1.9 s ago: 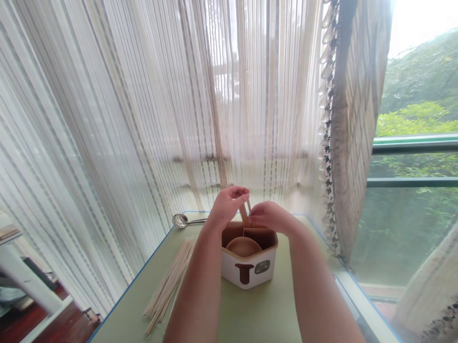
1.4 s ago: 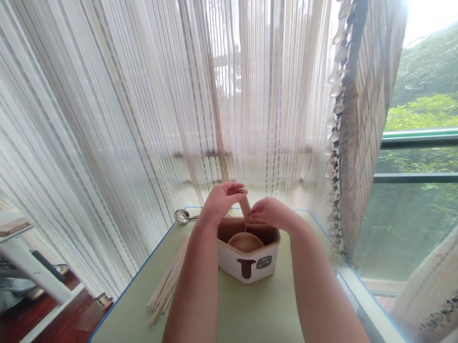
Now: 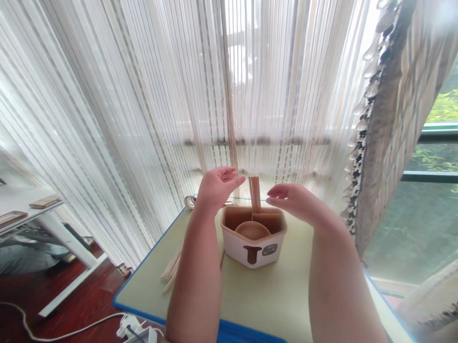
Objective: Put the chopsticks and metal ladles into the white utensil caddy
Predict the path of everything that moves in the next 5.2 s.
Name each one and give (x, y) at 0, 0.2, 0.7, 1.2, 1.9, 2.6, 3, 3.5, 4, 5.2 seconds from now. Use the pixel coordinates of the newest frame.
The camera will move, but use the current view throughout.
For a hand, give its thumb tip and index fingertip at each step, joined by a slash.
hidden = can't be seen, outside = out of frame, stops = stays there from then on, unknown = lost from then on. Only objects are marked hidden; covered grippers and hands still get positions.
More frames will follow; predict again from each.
brown wooden chopstick: (222, 257) (222, 257) (222, 257) (216, 252) (193, 258) (194, 258) (191, 255) (231, 211) (250, 175) (258, 169)
left hand: (244, 179)/(236, 171) (214, 190)/(208, 186) (187, 254)/(189, 245) (195, 258)/(199, 247) (188, 252)/(192, 243) (194, 252)/(194, 251) (192, 251)/(191, 248) (230, 223)/(229, 212) (249, 175)/(247, 171) (259, 179)/(259, 172)
right hand: (268, 200)/(268, 199) (269, 202)/(271, 200) (207, 276)/(211, 273) (222, 277)/(226, 279) (212, 287)/(212, 288) (209, 292)/(209, 293) (208, 289)/(206, 283) (228, 264)/(225, 259) (258, 210)/(263, 218) (264, 203)/(269, 209)

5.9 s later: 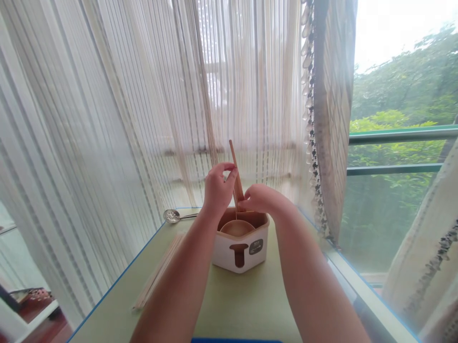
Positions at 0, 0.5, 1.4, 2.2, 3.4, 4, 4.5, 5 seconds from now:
brown wooden chopstick: (238, 176) (239, 190) (244, 198) hidden hidden hidden hidden hidden
left hand: (237, 170)/(236, 167) (241, 176)/(239, 172) (243, 181)/(239, 171) (242, 183)/(238, 172) (246, 180)/(243, 179) (242, 176)/(236, 172) (177, 168)/(170, 165) (152, 245)/(159, 237)
right hand: (243, 204)/(247, 205) (243, 205)/(247, 206) (245, 197)/(245, 200) (244, 198)/(244, 201) (247, 195)/(248, 200) (248, 197)/(250, 199) (246, 200)/(251, 205) (170, 318)/(169, 309)

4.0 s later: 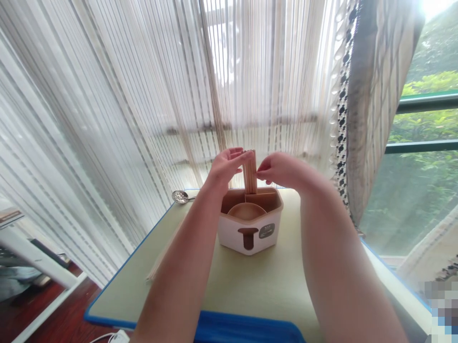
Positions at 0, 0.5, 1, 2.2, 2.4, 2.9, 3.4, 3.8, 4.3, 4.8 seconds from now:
brown wooden chopstick: hidden hidden (169, 283) (199, 250) (204, 250) (190, 243) (192, 220) (222, 131) (248, 142) (243, 141)
left hand: (251, 153)/(244, 150) (170, 140)/(163, 138) (157, 225)/(165, 217) (186, 245)/(187, 245) (188, 242)/(187, 244) (174, 238)/(186, 238) (181, 207)/(189, 198) (211, 114)/(212, 112) (246, 130)/(243, 126) (243, 133)/(241, 130)
right hand: (258, 177)/(260, 179) (256, 179)/(262, 186) (176, 295)/(176, 285) (215, 269)/(215, 269) (221, 266)/(219, 264) (217, 271)/(213, 267) (209, 260)/(207, 256) (236, 170)/(232, 170) (260, 167)/(260, 172) (253, 168)/(254, 173)

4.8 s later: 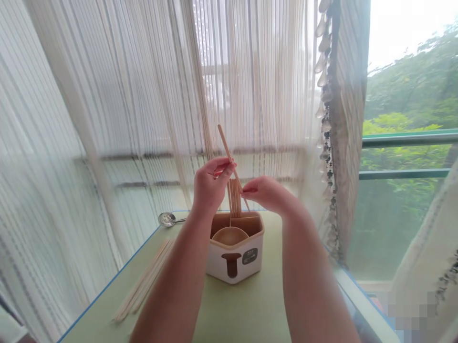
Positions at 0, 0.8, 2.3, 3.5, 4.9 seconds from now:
brown wooden chopstick: (235, 171) (247, 185) (249, 203) hidden (275, 205)
left hand: (234, 165)/(232, 161) (249, 181)/(249, 176) (248, 185)/(244, 176) (164, 219)/(161, 217) (145, 234)/(147, 229)
right hand: (243, 195)/(244, 200) (252, 200)/(254, 204) (251, 208)/(249, 209) (199, 234)/(204, 214) (178, 227)/(179, 222)

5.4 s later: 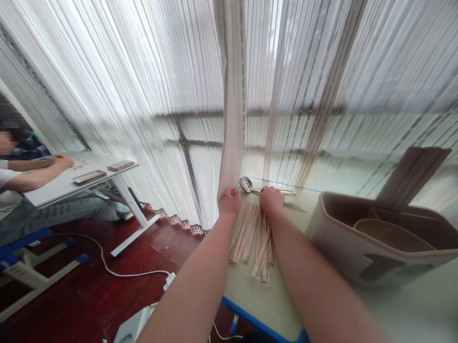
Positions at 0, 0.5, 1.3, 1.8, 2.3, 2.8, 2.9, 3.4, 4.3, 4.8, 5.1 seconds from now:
slotted metal ladle: (269, 195) (275, 200) (276, 200) (278, 200) (278, 199) (268, 168) (275, 166) outside outside outside outside
right hand: (264, 192)/(263, 192) (269, 193)/(265, 192) (270, 192)/(266, 192) (271, 193)/(268, 192) (271, 192)/(267, 192) (263, 159)/(255, 160) (271, 153)/(261, 157) unknown

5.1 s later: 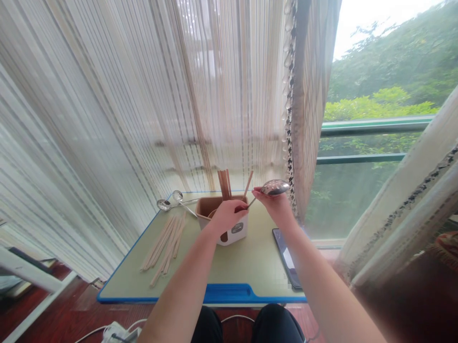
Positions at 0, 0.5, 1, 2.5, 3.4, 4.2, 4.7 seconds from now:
slotted metal ladle: (255, 198) (250, 206) (251, 206) (255, 202) stops
slotted metal ladle: (188, 208) (188, 208) (188, 208) (178, 210) (176, 211) (168, 201) (153, 212)
left hand: (247, 211)/(250, 209) (247, 212)/(248, 212) (248, 211)/(249, 213) (154, 214)/(159, 214) (155, 214)/(161, 216) (151, 212)/(154, 210) (140, 207)/(148, 196)
right hand: (256, 193)/(255, 191) (253, 205)/(253, 205) (254, 212)/(253, 207) (184, 220)/(190, 214) (183, 222)/(187, 216) (176, 217)/(178, 216) (171, 238)/(171, 226)

